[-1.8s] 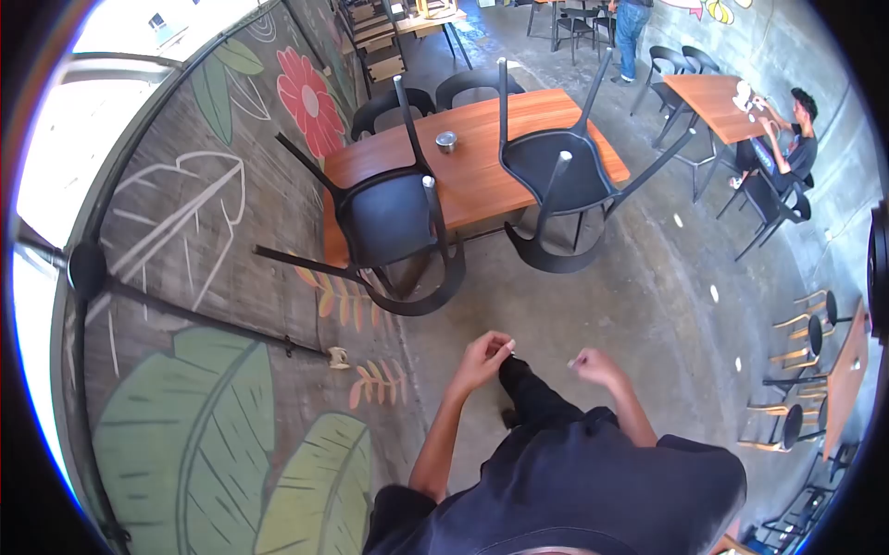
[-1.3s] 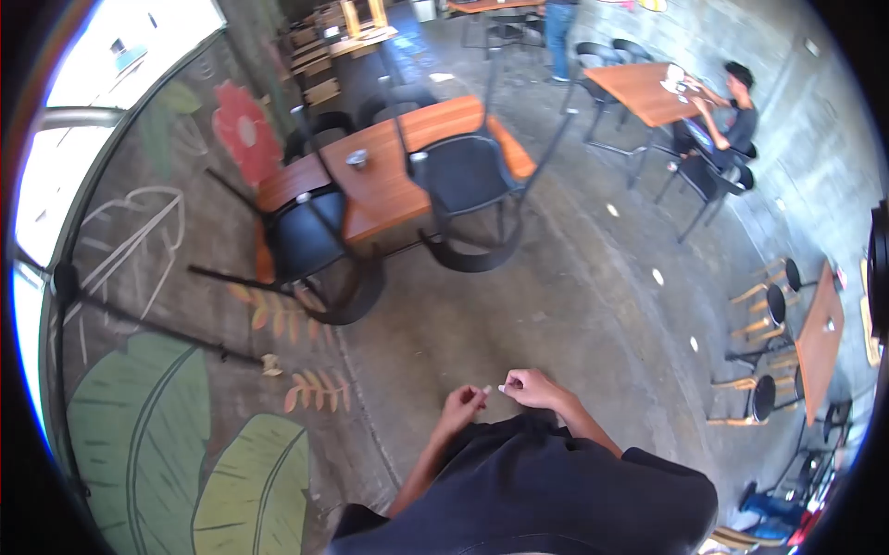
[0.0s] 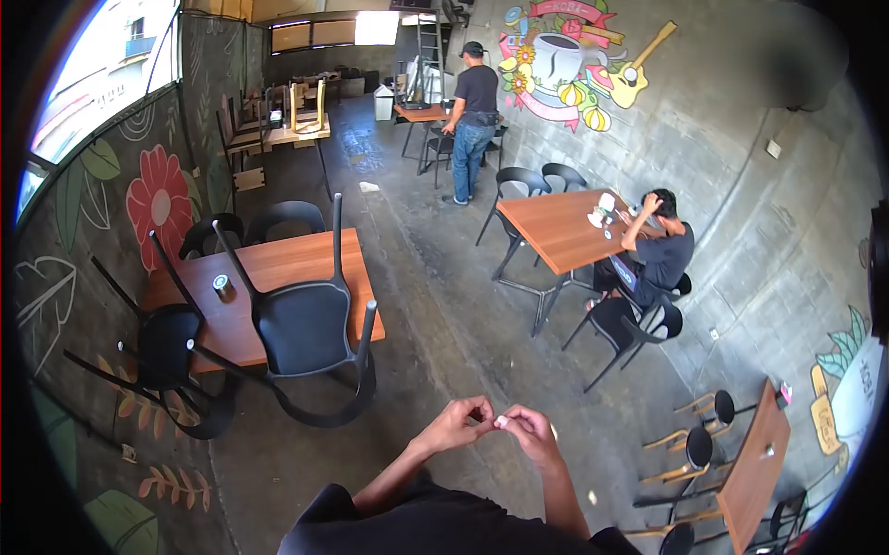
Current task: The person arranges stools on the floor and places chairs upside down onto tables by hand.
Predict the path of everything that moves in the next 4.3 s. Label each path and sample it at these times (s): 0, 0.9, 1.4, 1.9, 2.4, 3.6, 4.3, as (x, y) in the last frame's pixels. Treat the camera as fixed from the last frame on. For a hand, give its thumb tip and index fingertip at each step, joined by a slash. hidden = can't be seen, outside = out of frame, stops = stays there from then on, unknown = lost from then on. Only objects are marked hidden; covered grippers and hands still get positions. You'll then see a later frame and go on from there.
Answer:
left hand: (495, 420)/(488, 420) (526, 229)/(520, 236) (456, 189)/(447, 190) (437, 145)/(430, 146) (383, 131)/(375, 128) (287, 136)/(281, 139) (250, 137)/(247, 141)
right hand: (503, 423)/(499, 424) (488, 244)/(505, 239) (468, 187)/(480, 183) (438, 160)/(442, 162) (384, 138)/(375, 136) (280, 148)/(278, 150) (242, 146)/(240, 148)

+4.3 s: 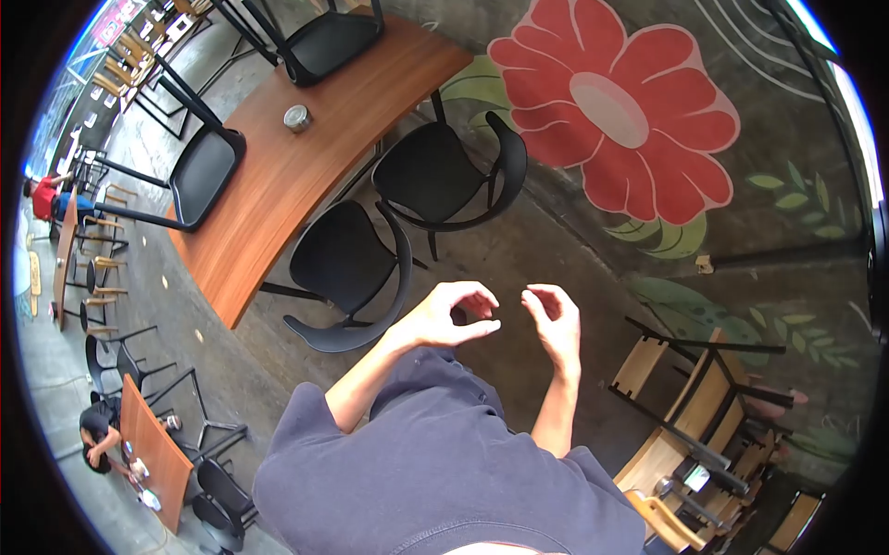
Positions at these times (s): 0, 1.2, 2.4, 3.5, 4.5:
black plastic chair: (439, 171) (443, 154) (620, 293) (716, 313) (572, 119)
left hand: (496, 328)/(494, 309) (524, 206)/(512, 201) (528, 372)/(523, 372) (842, 288)/(803, 310) (701, 48)/(698, 56)
right hand: (529, 297)/(532, 290) (473, 211)/(482, 210) (719, 341)/(718, 340) (751, 272)/(739, 284) (620, 74)/(619, 74)

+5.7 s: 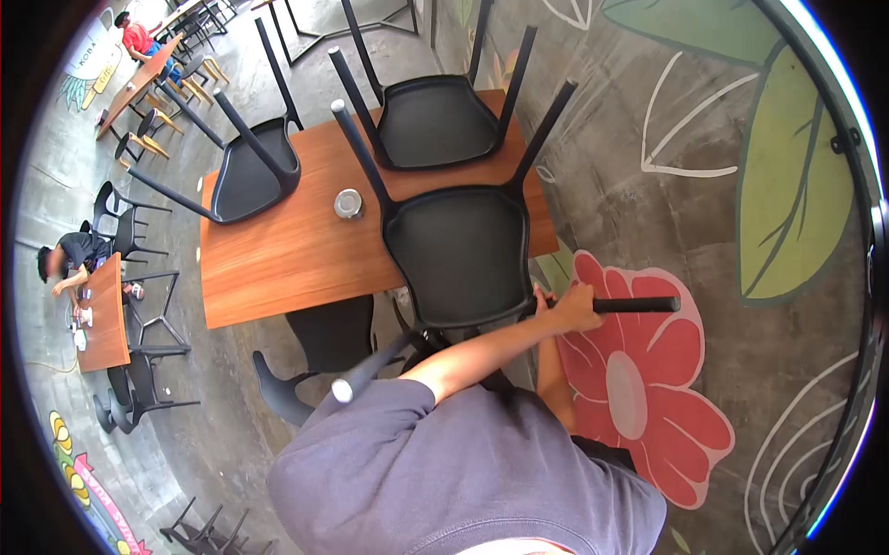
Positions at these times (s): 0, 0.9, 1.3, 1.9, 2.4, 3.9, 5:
black plastic chair: (458, 257) (460, 242) (459, 241) (462, 233) (458, 227) stops
left hand: (602, 313)/(593, 307) (592, 324)/(587, 297) (559, 323)/(555, 288) (420, 311)/(416, 306) (470, 340)/(466, 341) (270, 531)/(267, 531) (231, 487)/(246, 478)
right hand: (539, 284)/(546, 282) (527, 280)/(531, 277) (528, 285)/(531, 284) (529, 274)/(534, 279) (516, 304)/(515, 312) (279, 424)/(298, 414) (242, 493)/(250, 499)

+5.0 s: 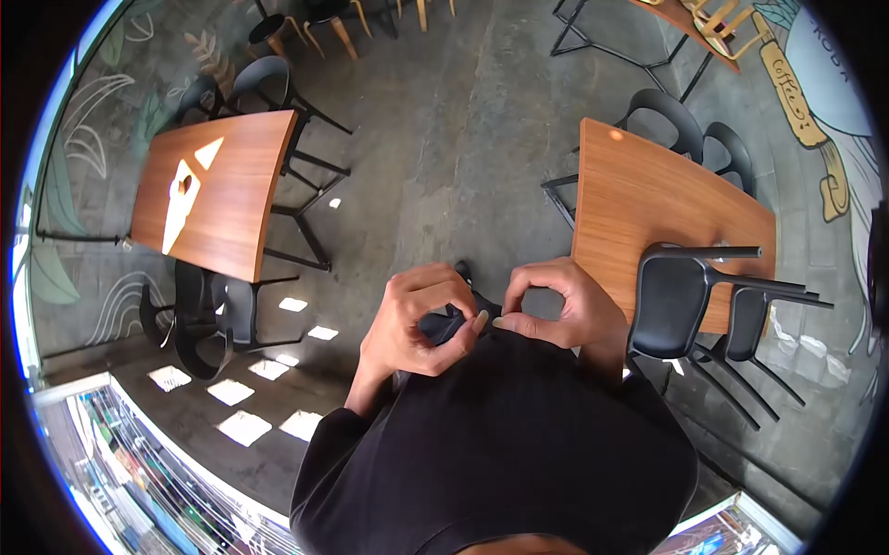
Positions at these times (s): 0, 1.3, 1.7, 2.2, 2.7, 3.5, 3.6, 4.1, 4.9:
black plastic chair: hidden (501, 191) (531, 180) (540, 171) (540, 151) (533, 144) stops
left hand: (363, 365)/(393, 356) (621, 240)/(620, 231) (626, 218)/(620, 221) (538, 183)/(526, 195) (518, 131)/(514, 149) (524, 122)/(520, 137) (526, 125)/(514, 129) (403, 170)/(400, 174) (368, 1)/(363, 1)
right hand: (485, 333)/(489, 347) (646, 199)/(651, 221) (655, 174)/(661, 195) (661, 159)/(663, 177) (652, 160)/(651, 176) (647, 151)/(642, 162) (639, 154)/(636, 161) (413, 185)/(424, 191) (373, 10)/(377, 13)

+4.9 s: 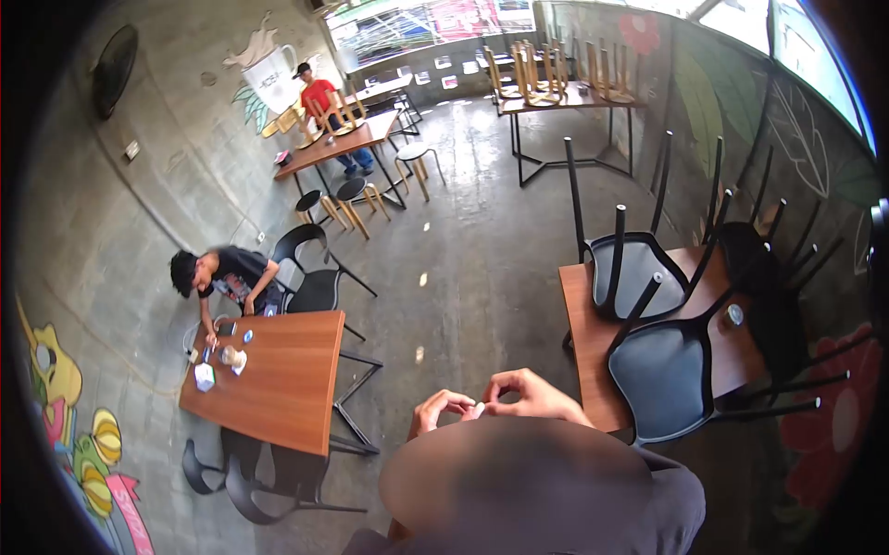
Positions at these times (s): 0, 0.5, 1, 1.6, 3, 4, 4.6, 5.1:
left hand: (480, 408)/(471, 405) (481, 321)/(476, 318) (433, 189)/(431, 188) (500, 145)/(502, 145) (591, 88)/(590, 92) (618, 72)/(614, 76) (610, 59)/(603, 60) (606, 58)/(605, 60)
right hand: (489, 409)/(495, 407) (477, 298)/(484, 300) (437, 186)/(444, 192) (507, 159)/(510, 159) (600, 111)/(598, 114) (622, 68)/(628, 72) (608, 59)/(613, 57) (601, 65)/(602, 64)

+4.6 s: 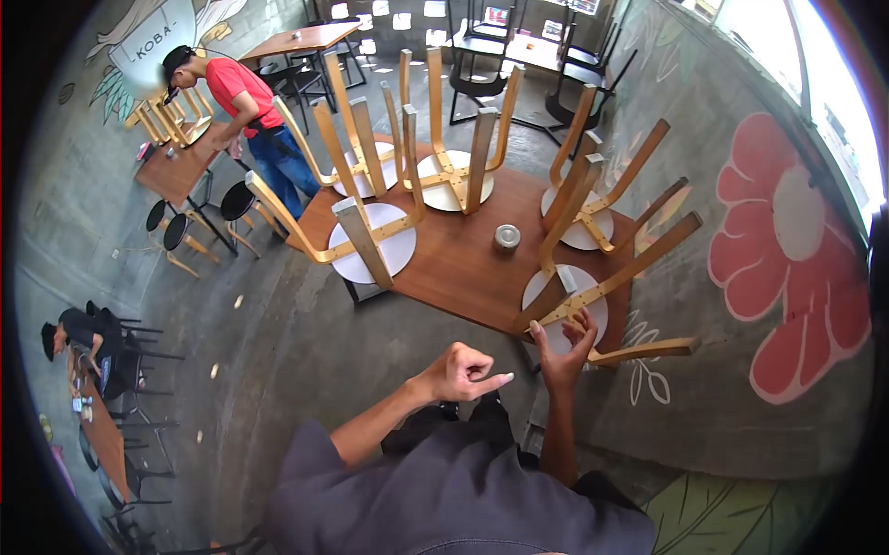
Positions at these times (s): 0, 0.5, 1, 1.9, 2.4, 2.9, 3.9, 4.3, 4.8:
round stool with wooden legs: (571, 301) (579, 301) (530, 377) (407, 476) (444, 460) (478, 407) (486, 390) stops
left hand: (507, 377)/(464, 374) (505, 355)/(476, 377) (411, 410)/(412, 426) (349, 492)/(361, 488) (407, 438)/(413, 451) (459, 372)/(448, 377) (461, 445)/(455, 444) (317, 449)/(318, 445) (295, 361)/(301, 354)
right hand: (543, 323)/(578, 314) (531, 284)/(541, 282) (556, 375)/(554, 390) (452, 460)/(457, 463) (493, 452)/(491, 453) (516, 415)/(516, 416) (485, 415)/(484, 419) (383, 441)/(387, 442) (344, 338)/(360, 324)

